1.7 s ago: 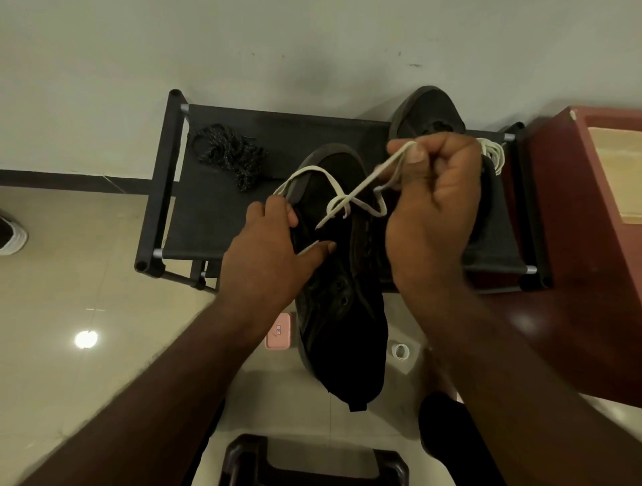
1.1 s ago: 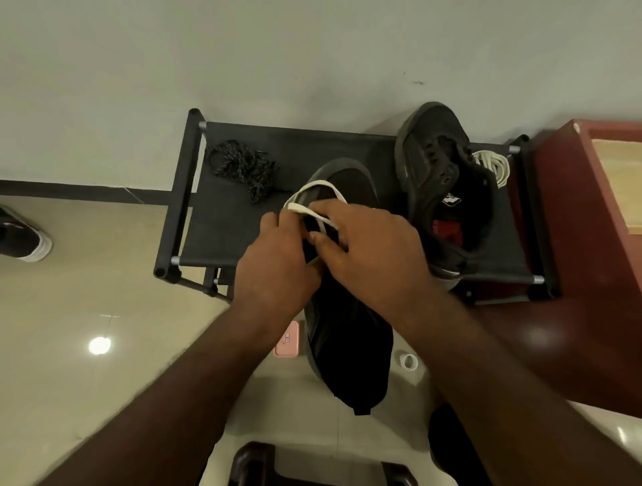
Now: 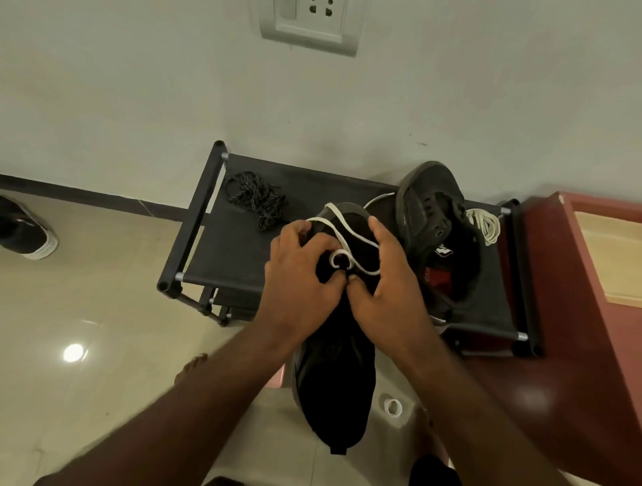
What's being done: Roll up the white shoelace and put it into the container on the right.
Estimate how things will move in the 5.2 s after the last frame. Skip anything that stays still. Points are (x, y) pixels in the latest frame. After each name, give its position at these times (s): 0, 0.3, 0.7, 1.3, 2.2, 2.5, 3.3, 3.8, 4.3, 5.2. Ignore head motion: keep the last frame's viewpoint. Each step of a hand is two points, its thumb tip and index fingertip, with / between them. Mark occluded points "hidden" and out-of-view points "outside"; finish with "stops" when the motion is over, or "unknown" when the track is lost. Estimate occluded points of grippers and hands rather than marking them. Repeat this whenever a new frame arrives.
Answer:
black sneaker: (335, 336) (335, 324) (332, 328) (338, 307) (344, 294) (376, 339) (391, 372) (391, 372) (391, 372) (368, 291)
white shoelace: (344, 240) (308, 236) (282, 240) (312, 220) (440, 209) (350, 249) (381, 268) (313, 245) (364, 237) (367, 228)
left hand: (342, 269)/(343, 251) (241, 210)/(247, 209) (314, 266)/(304, 236) (356, 272)/(324, 240) (315, 249)/(311, 241) (399, 287)/(419, 215) (503, 306)/(494, 295) (428, 281)/(432, 281) (436, 291)/(426, 300) (366, 346)/(368, 261)
right hand: (352, 276)/(370, 217) (342, 280)/(370, 223) (343, 274)/(335, 235) (389, 233)/(400, 231) (574, 197)/(519, 196) (476, 310)/(452, 306) (545, 380)/(513, 402) (463, 307)/(449, 337) (524, 217)/(529, 232) (447, 286)/(463, 316)

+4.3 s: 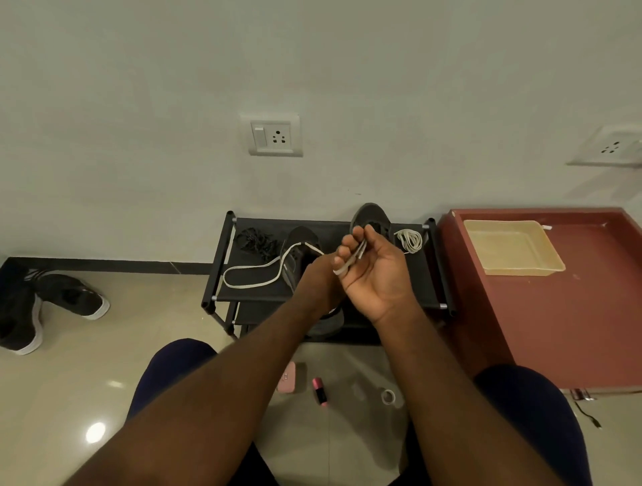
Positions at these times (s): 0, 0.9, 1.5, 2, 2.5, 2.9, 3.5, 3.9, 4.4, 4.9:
black sneaker: (306, 273) (314, 273) (321, 267) (323, 269) (325, 268) (321, 264) (325, 265) (317, 276) (315, 282) (311, 254)
white shoelace: (306, 248) (316, 246) (325, 247) (342, 245) (358, 191) (350, 266) (343, 253) (361, 191) (354, 292) (346, 304)
left hand: (351, 270)/(351, 278) (331, 317)/(324, 267) (344, 300)/(334, 267) (343, 308)/(331, 269) (347, 307)/(332, 270) (342, 302)/(328, 266) (344, 306)/(333, 270) (338, 288)/(316, 260) (296, 279)/(290, 280) (292, 252)/(291, 253)
right hand: (363, 228)/(353, 232) (363, 270)/(373, 284) (353, 250)/(340, 260) (401, 222)/(400, 226) (372, 168)/(349, 165) (365, 294)/(381, 313) (360, 261)/(363, 262) (349, 194)/(333, 207) (351, 269)/(338, 285) (340, 283)/(328, 301)

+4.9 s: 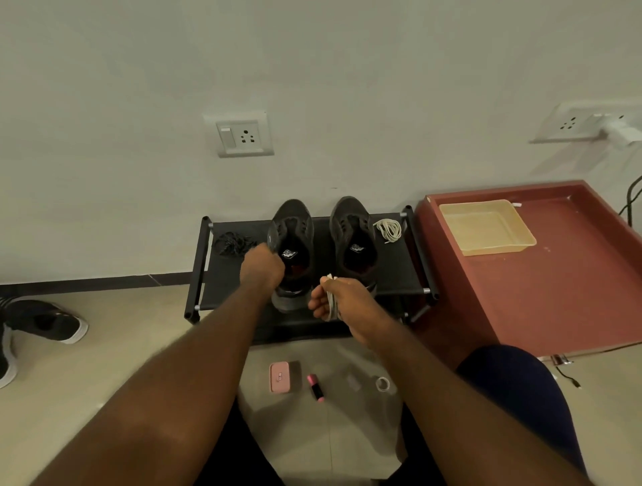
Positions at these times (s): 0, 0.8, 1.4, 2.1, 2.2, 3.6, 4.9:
white shoelace: (331, 300) (347, 295) (360, 292) (387, 273) (395, 267) (397, 243) (452, 221)
white shoelace: (388, 229) (388, 229) (388, 229) (388, 229) (388, 229) (395, 231) (446, 215)
left hand: (272, 253)/(272, 254) (348, 265)/(352, 298) (342, 254)/(363, 274) (376, 264)/(384, 270) (387, 256)/(391, 266) (390, 220)/(387, 218) (443, 203)/(442, 203)
right hand: (323, 280)/(312, 299) (343, 264)/(351, 303) (372, 273)/(358, 285) (385, 267)/(381, 264) (395, 260)/(390, 258) (411, 243)/(401, 237) (468, 215)/(467, 206)

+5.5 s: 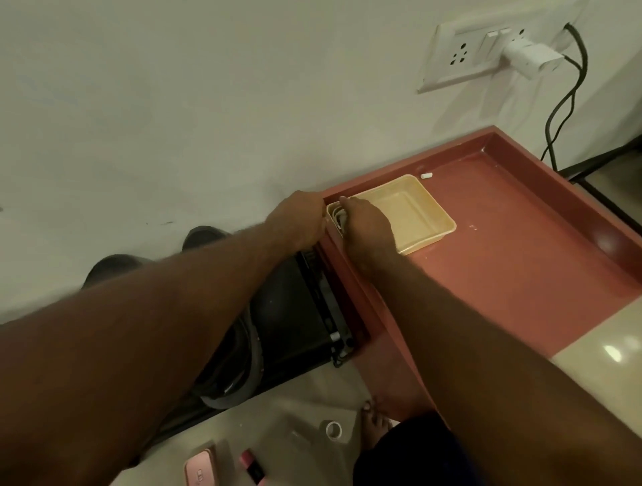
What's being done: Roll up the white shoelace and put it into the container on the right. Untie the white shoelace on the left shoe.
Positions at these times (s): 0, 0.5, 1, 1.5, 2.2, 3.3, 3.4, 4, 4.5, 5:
white shoelace: (339, 218) (352, 223) stops
white shoelace: (331, 212) (345, 218) stops
black shoelace: (28, 357) (28, 357) (28, 357) (28, 357) outside outside outside outside outside (214, 266)
left hand: (323, 214)/(318, 219) (294, 221)/(293, 231) (27, 473)/(54, 457) outside outside outside outside outside outside (105, 351)/(109, 293)
right hand: (340, 222)/(340, 203) (302, 227)/(297, 220) outside/(42, 425) outside outside outside outside outside outside (210, 459)/outside

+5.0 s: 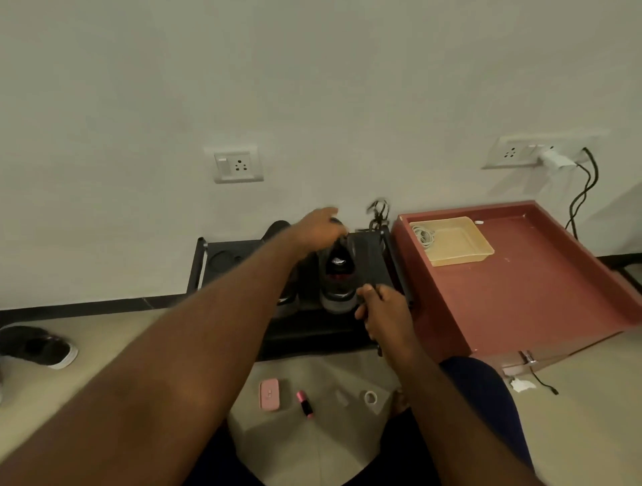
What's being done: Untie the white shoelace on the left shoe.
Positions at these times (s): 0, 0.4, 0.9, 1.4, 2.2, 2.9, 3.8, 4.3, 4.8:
black sneaker: (284, 276) (279, 264) (272, 268) stops
black sneaker: (339, 269) (339, 269) (336, 263) (331, 265) (319, 298) (326, 310) (333, 314) stops
black shoelace: (377, 216) (373, 282) (374, 279) (373, 277) (366, 273) (366, 273) (354, 274) (349, 275) (348, 275)
left hand: (347, 227)/(339, 214) (288, 291)/(286, 278) (335, 286)/(333, 257) (335, 290)/(340, 281) (321, 338)/(322, 332) (326, 281)/(325, 272) (331, 290)/(327, 264) stops
right hand: (366, 286)/(359, 301) (373, 309)/(365, 311) (358, 297)/(353, 313) (367, 297)/(358, 289) (317, 287)/(331, 277) (328, 277)/(334, 288) (345, 268)/(342, 270) (341, 268)/(339, 269) (339, 270)/(336, 271)

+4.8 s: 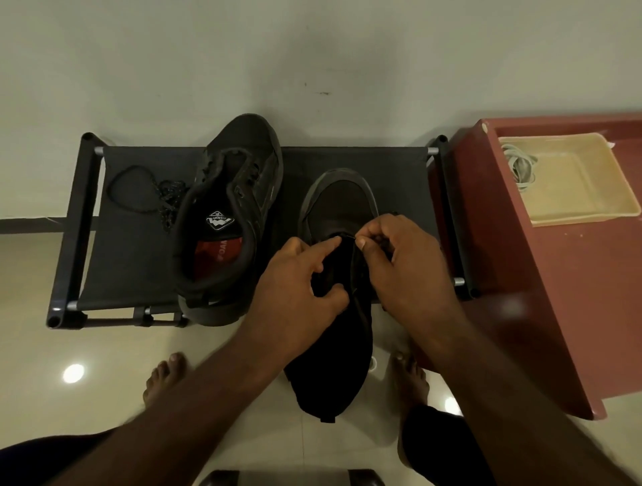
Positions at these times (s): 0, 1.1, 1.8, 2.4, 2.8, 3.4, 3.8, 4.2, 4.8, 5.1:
black shoelace: (375, 243) (441, 261) (424, 250) (419, 244) (431, 247) (430, 249) (426, 247) (413, 242) (416, 242) (420, 241)
left hand: (346, 281)/(340, 225) (344, 287)/(338, 250) (345, 287)/(328, 259) (345, 282)/(310, 212) (345, 282)/(314, 214) (342, 284)/(313, 213) (345, 285)/(315, 212) (339, 273)/(341, 248) (321, 223)/(333, 222) (291, 172)/(304, 179)
right hand: (363, 238)/(357, 242) (350, 233)/(347, 236) (336, 230)/(333, 229) (339, 229)/(336, 229) (347, 242)/(349, 218) (347, 232)/(349, 238) (339, 230)/(335, 229) (304, 234)/(294, 225) (329, 258)/(341, 202) (321, 253)/(340, 201)

